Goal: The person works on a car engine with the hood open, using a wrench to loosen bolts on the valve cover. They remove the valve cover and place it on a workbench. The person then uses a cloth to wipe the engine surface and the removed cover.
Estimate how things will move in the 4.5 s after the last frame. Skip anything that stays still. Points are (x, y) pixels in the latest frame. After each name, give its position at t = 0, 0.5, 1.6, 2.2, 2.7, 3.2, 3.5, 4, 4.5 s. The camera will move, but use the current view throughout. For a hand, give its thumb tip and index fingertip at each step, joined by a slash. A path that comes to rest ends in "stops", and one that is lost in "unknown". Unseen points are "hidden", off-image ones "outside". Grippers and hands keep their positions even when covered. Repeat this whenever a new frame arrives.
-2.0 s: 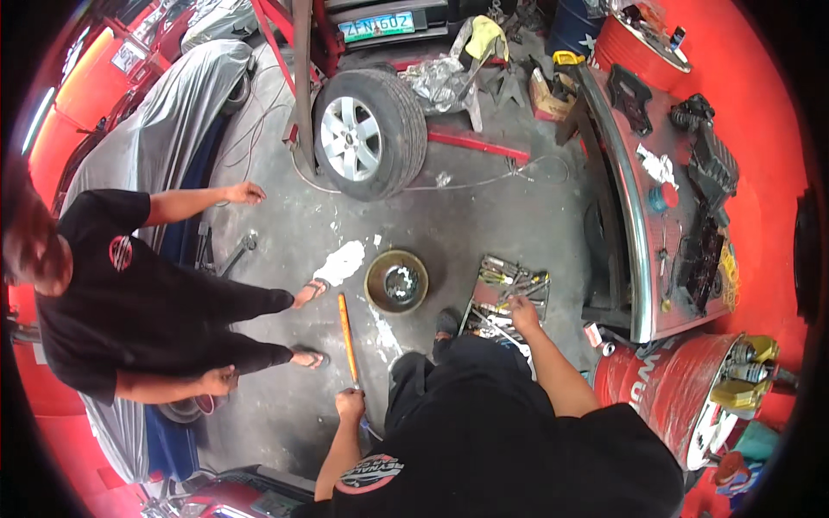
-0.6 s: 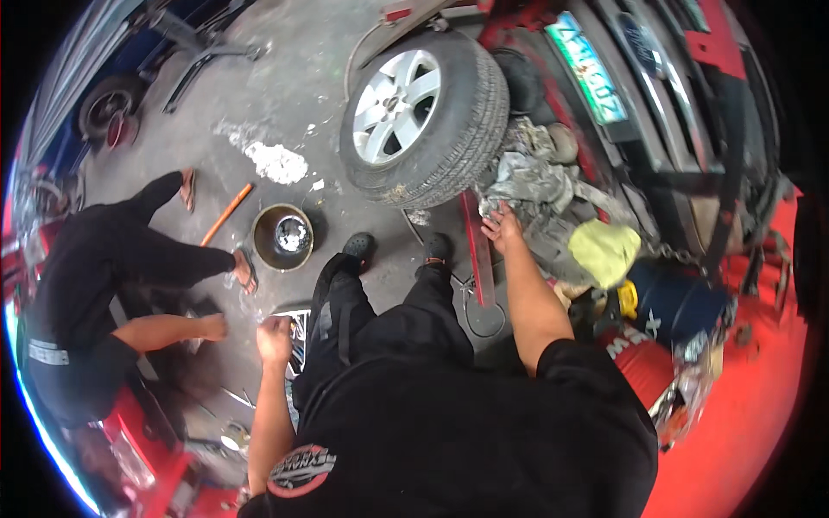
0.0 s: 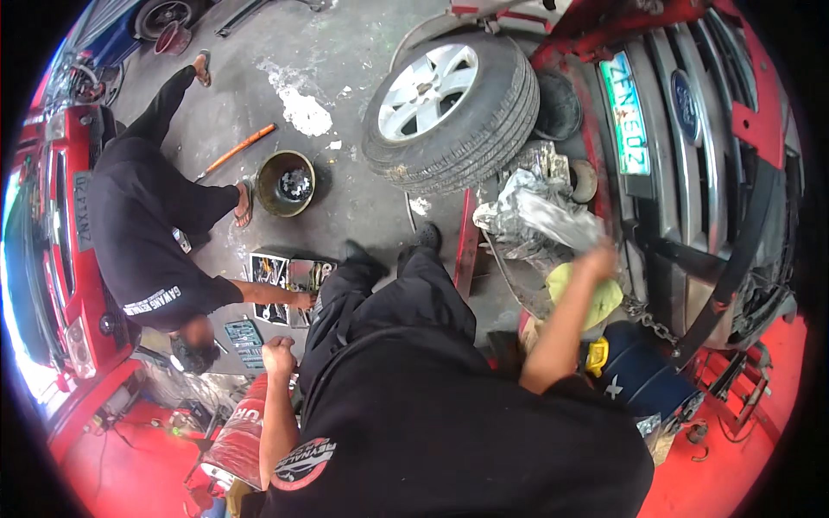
long blue-handled screwdriver: hidden hidden (324, 373) (126, 355) (98, 298) (77, 334) (65, 341) (55, 318) hidden
grey-white striped rag: (560, 220) (527, 209) (230, 322) (135, 315) (61, 310) (35, 281) (47, 284) stops
left hand: (291, 339)/(290, 339) (314, 311)/(318, 311) (297, 374)/(302, 373) (140, 412)/(137, 403) (105, 322)/(112, 325) (79, 355)/(85, 354) (69, 356)/(72, 359) (59, 325)/(59, 327) (50, 311)/(51, 314)
right hand: (602, 235)/(605, 235) (559, 184)/(531, 186) (250, 298)/(242, 290) (151, 305)/(145, 310) (73, 297)/(71, 299) (37, 279)/(36, 274) (52, 278)/(48, 274) stops

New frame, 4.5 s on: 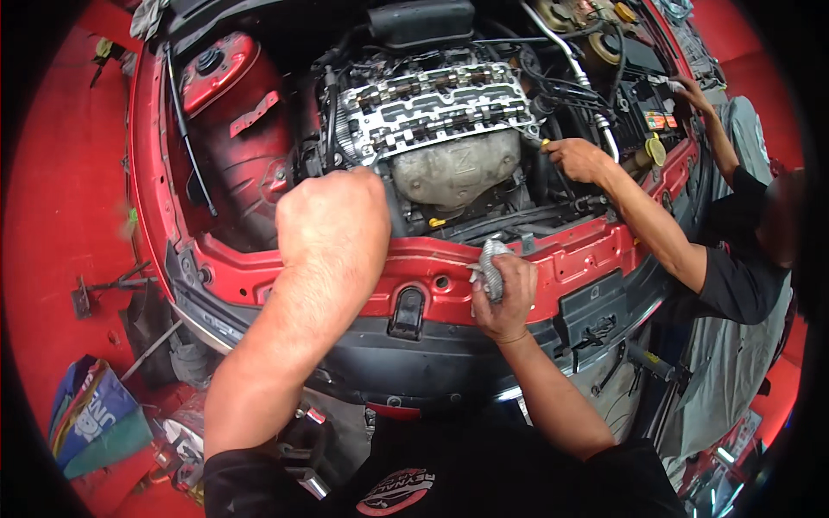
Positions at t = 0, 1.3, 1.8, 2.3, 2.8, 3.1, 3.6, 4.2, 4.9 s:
long blue-handled screwdriver: hidden (374, 186) (371, 178) (374, 191) (362, 187) (374, 201) (377, 227) (381, 210) (363, 233)
grey-white striped rag: (491, 268) (460, 241) (438, 215) (443, 208) (364, 201) (384, 172) (389, 184) (402, 162) (417, 139)
left hand: (363, 201)/(349, 200) (380, 237)/(371, 216) (373, 234)/(360, 210) (377, 252)/(368, 225) (352, 239)/(346, 207) (371, 260)/(359, 222) (370, 283)/(364, 240) (372, 289)/(364, 242) (358, 300)/(340, 289)
right hand: (478, 283)/(497, 255) (466, 244)/(472, 211) (446, 216)/(450, 193) (436, 210)/(444, 182) (346, 205)/(356, 193) (352, 209)/(361, 202) (351, 226)/(363, 218) (397, 195)/(383, 189) (413, 152)/(412, 128)

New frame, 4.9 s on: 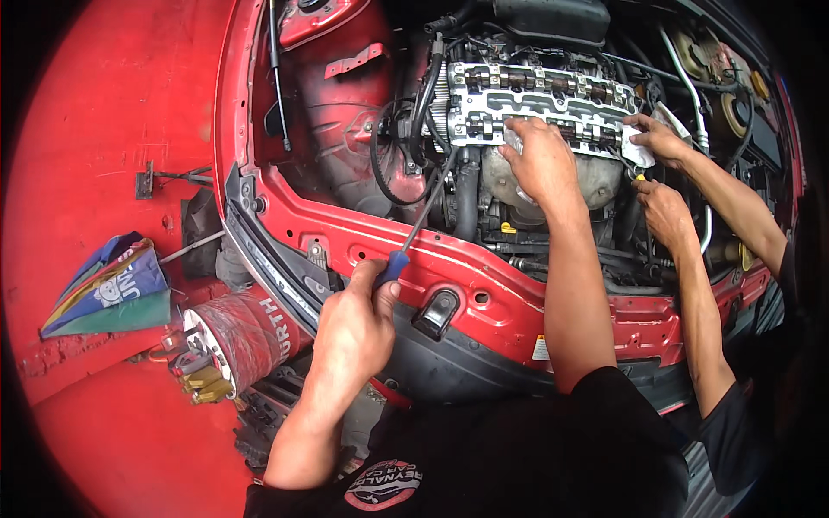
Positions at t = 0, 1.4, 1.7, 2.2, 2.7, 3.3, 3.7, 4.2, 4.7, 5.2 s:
long blue-handled screwdriver: (421, 220) (439, 209) (441, 212) (448, 208) (337, 185) (307, 112) (409, 293) (433, 385) (453, 338) (462, 336)
grey-white striped rag: (514, 139) (461, 122) (460, 124) (463, 119) (550, 47) (495, 275) (509, 267) (505, 253) (502, 255) (527, 257)
left hand: (391, 285)/(380, 266) (416, 282)/(398, 274) (419, 294)/(398, 266) (429, 297)/(412, 267) (325, 294)/(302, 270) (313, 195)/(291, 183) (325, 368)/(312, 347) (357, 397)/(369, 381) (383, 330)/(395, 315) (500, 251)/(504, 239)
right hand: (506, 151)/(513, 125) (465, 133)/(462, 103) (463, 129)/(457, 102) (460, 128)/(457, 103) (565, 15)/(581, 3) (481, 301)/(491, 275) (518, 279)/(535, 248) (506, 260)/(523, 237) (499, 269)/(520, 243) (541, 256)/(557, 236)

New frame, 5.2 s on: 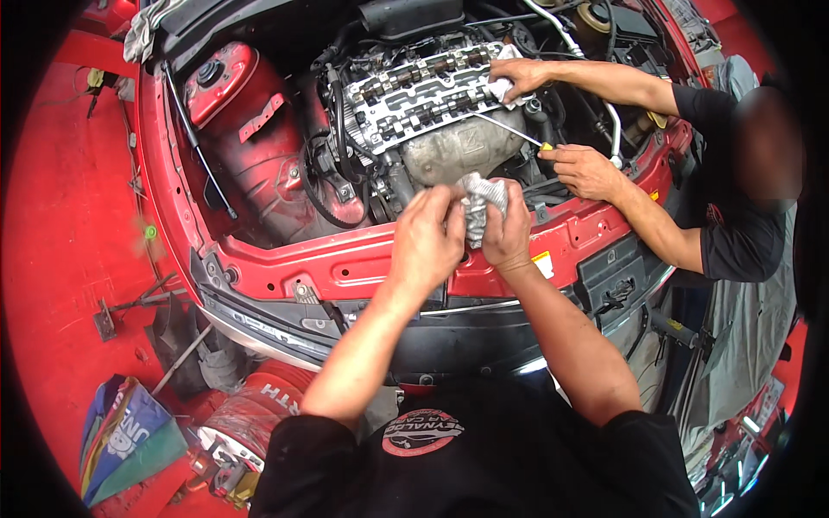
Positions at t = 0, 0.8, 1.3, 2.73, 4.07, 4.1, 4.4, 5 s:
grey-white striped rag: (481, 205) (453, 203) (505, 205) (402, 183) (416, 178) (416, 177) (416, 182) (405, 191)
left hand: (457, 208)/(456, 198) (454, 190)/(453, 167) (504, 193)/(515, 172) (379, 142)/(383, 135) (367, 137)/(354, 143) (368, 132)/(353, 137) (365, 136)/(354, 135) (354, 138)/(347, 137)
right hand: (491, 199)/(495, 179) (493, 189)/(473, 181) (576, 193)/(520, 177) (447, 212)/(463, 211) (450, 214)/(466, 221) stops

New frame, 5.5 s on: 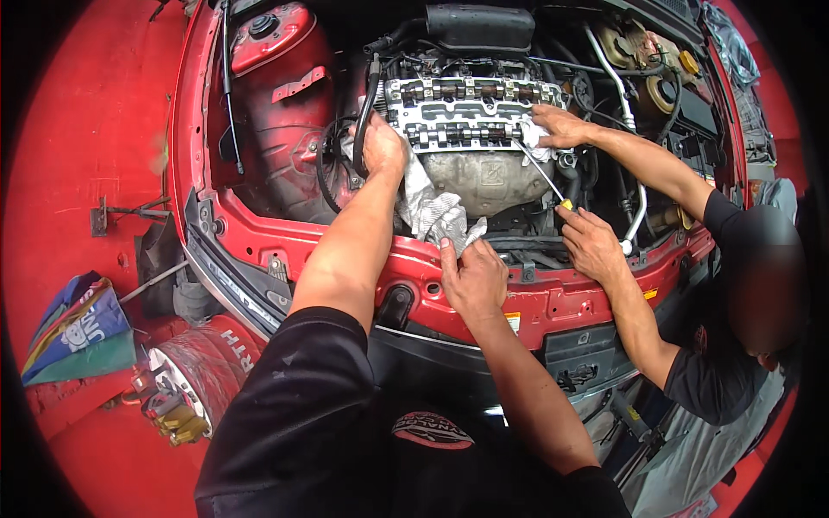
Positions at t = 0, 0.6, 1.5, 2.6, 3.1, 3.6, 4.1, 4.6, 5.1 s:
grey-white striped rag: (425, 201) (431, 204) (433, 205) (443, 202) (479, 212) (457, 130) (417, 104) stops
left hand: (383, 123)/(373, 110) (381, 129)/(376, 127) (380, 132)/(370, 129) (401, 146)/(379, 133) (445, 204)/(444, 195) (312, 206)/(310, 185) (303, 209)/(303, 206) (307, 208)/(309, 206) (314, 210)/(305, 208)
right hand: (444, 243)/(460, 255) (445, 241)/(463, 259) (448, 242)/(465, 261) (460, 238)/(476, 262) (536, 220)/(522, 214) (463, 121)/(461, 112) (406, 123)/(438, 114) (407, 122)/(441, 117) (407, 123)/(433, 121)

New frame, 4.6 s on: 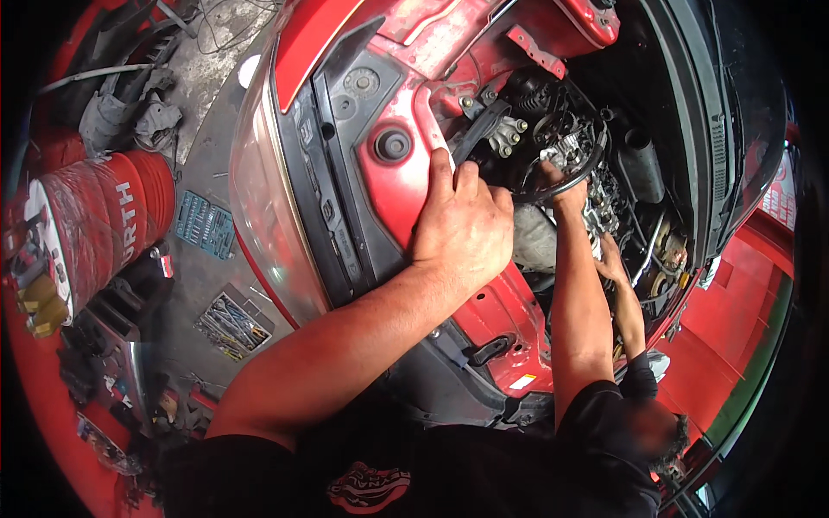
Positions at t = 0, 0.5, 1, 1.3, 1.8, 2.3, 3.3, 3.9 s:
grey-white striped rag: (557, 158) (558, 163) (560, 166) (551, 164) (549, 166) (544, 158) (536, 173) (534, 165)
left hand: (490, 213)/(478, 201) (490, 219)/(478, 203) (489, 213)/(476, 205) (486, 211)/(473, 198) (486, 209)/(473, 195) (507, 194)/(496, 187) (509, 125)/(506, 119) (521, 152)/(518, 164)
right hand: (540, 163)/(557, 179) (543, 165)/(556, 183) (543, 167)/(557, 184) (532, 167)/(555, 183) (534, 170)/(554, 181) (530, 162)/(548, 172) (554, 146)/(563, 148) (547, 147)/(559, 145)

